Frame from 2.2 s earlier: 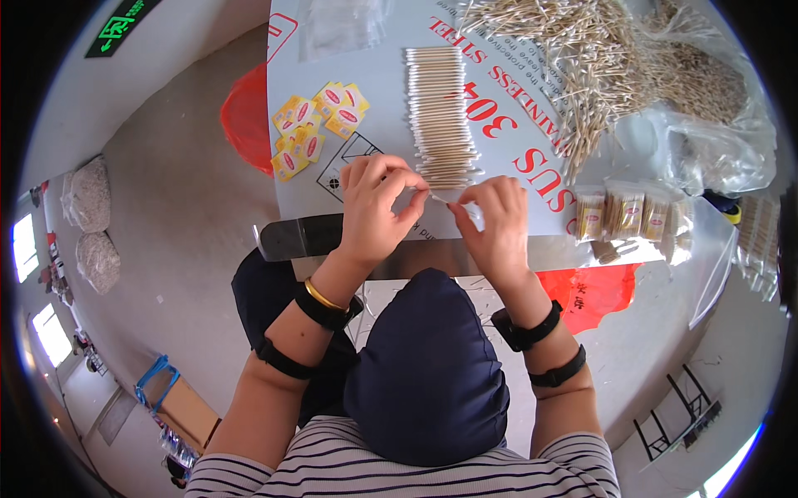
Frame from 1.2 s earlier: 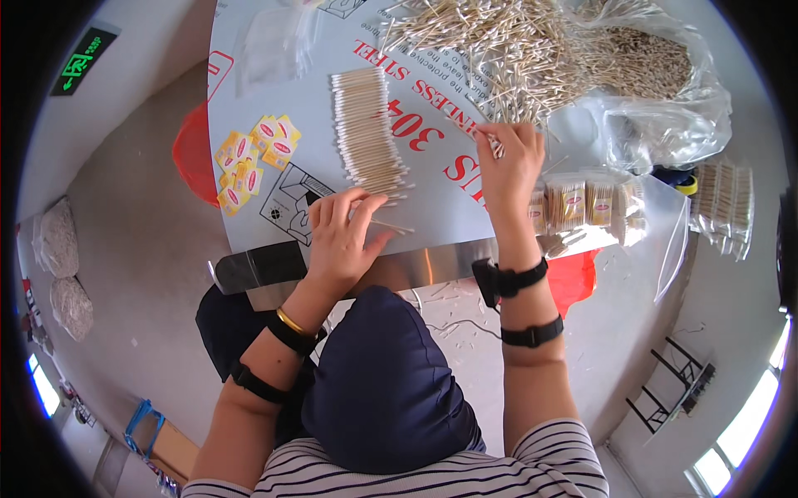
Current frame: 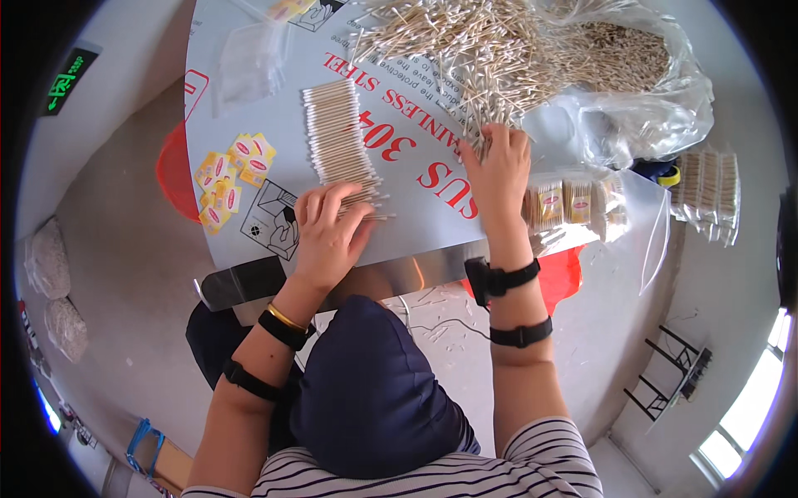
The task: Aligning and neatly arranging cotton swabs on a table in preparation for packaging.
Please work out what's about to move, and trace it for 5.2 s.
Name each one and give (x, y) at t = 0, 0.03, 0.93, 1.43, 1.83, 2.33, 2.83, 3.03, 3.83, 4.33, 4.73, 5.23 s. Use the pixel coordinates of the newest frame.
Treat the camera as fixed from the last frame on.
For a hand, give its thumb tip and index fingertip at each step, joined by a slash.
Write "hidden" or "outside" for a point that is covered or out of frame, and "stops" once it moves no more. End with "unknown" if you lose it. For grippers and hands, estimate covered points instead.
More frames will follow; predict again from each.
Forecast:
small bunch of cotton swabs: (480, 132) (478, 129) (423, 182) (425, 186) (415, 186) (415, 186) (415, 186) (415, 186) (422, 157) (410, 178) (421, 176) (419, 184)
left hand: (365, 225)/(366, 211) (366, 223)/(367, 209) (349, 225)/(351, 211) (337, 221)/(340, 208) (275, 306)/(272, 291) (307, 328)/(302, 317) (301, 304)/(298, 295) (303, 310)/(300, 302) (350, 336)/(348, 323) (382, 253)/(392, 224) (380, 250)/(390, 222) (373, 261)/(383, 235)
right hand: (471, 148)/(485, 134) (471, 141)/(485, 128) (392, 221)/(411, 205) (398, 224)/(420, 198) (400, 258)/(405, 223) (480, 257)/(473, 241) (638, 345)/(626, 316) (500, 326)/(478, 292) (404, 201)/(414, 183) (422, 178)/(393, 167) (444, 181)/(424, 168) (431, 197)/(426, 185)

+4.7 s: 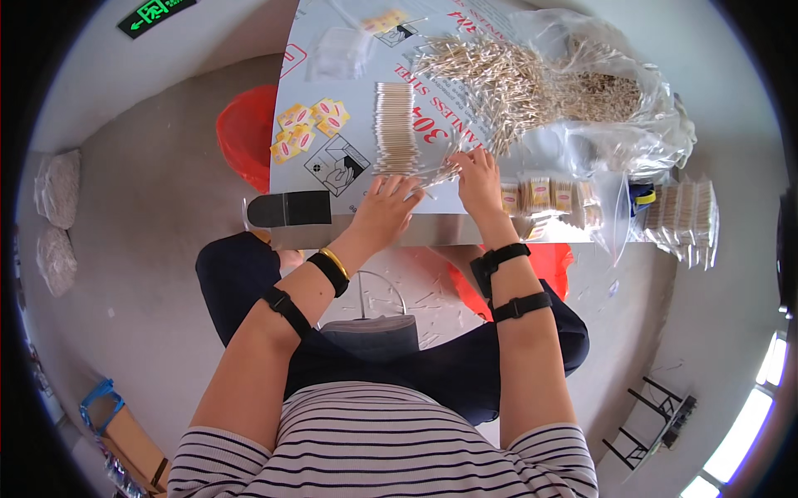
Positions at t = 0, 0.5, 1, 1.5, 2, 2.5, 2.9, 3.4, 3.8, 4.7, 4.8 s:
small bunch of cotton swabs: (446, 167) (444, 173) (444, 169) (450, 164) (458, 173) (458, 173) (457, 176) (453, 178) (430, 190) (425, 200) (425, 199)
left hand: (406, 216)/(420, 193) (399, 223)/(413, 201) (407, 200)/(407, 189) (388, 196)/(384, 190) (388, 181)/(385, 178) (380, 199)/(382, 191) (386, 192)/(391, 176) (397, 188)/(402, 169) (390, 216)/(393, 198) unknown
right hand: (463, 173)/(451, 161) (451, 185)/(450, 173) (448, 180)/(450, 168) (446, 170)/(448, 166) (416, 198)/(415, 194) (415, 191)/(416, 181) (456, 186)/(454, 180) (454, 186)/(456, 177) (426, 196)/(427, 190) (433, 209)/(438, 195) (434, 208)/(438, 194)

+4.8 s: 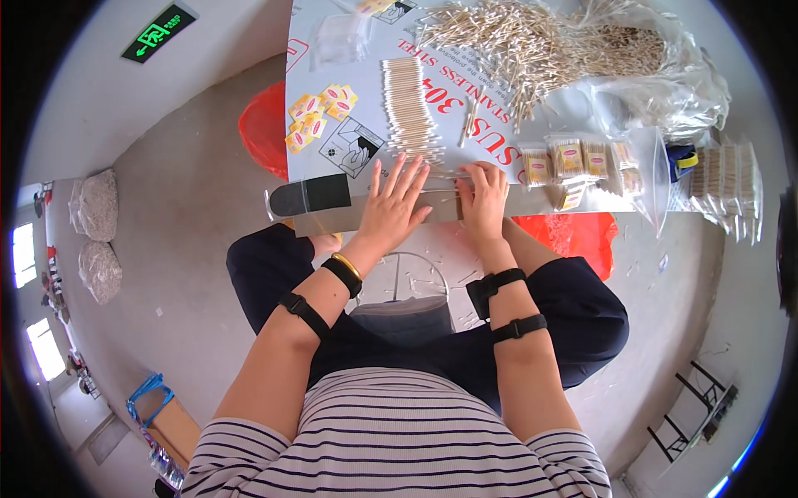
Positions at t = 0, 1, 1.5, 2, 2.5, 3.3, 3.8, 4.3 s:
small bunch of cotton swabs: (449, 173) (458, 177) (445, 177) (437, 175) (427, 175) (438, 181) (432, 170) (425, 163)
left hand: (428, 209)/(427, 165) (433, 219)/(448, 189) (411, 192)/(410, 168) (403, 174)/(401, 172) (407, 166)/(409, 165) (427, 193)/(422, 174) (427, 178)/(415, 155) (427, 177)/(413, 154)
right hand: (460, 181)/(462, 167) (481, 186)/(483, 179) (555, 238)/(556, 229) (461, 178)/(461, 167) (438, 175)/(439, 172) (473, 188)/(475, 183) (463, 181)/(464, 170) (449, 167)/(444, 157)

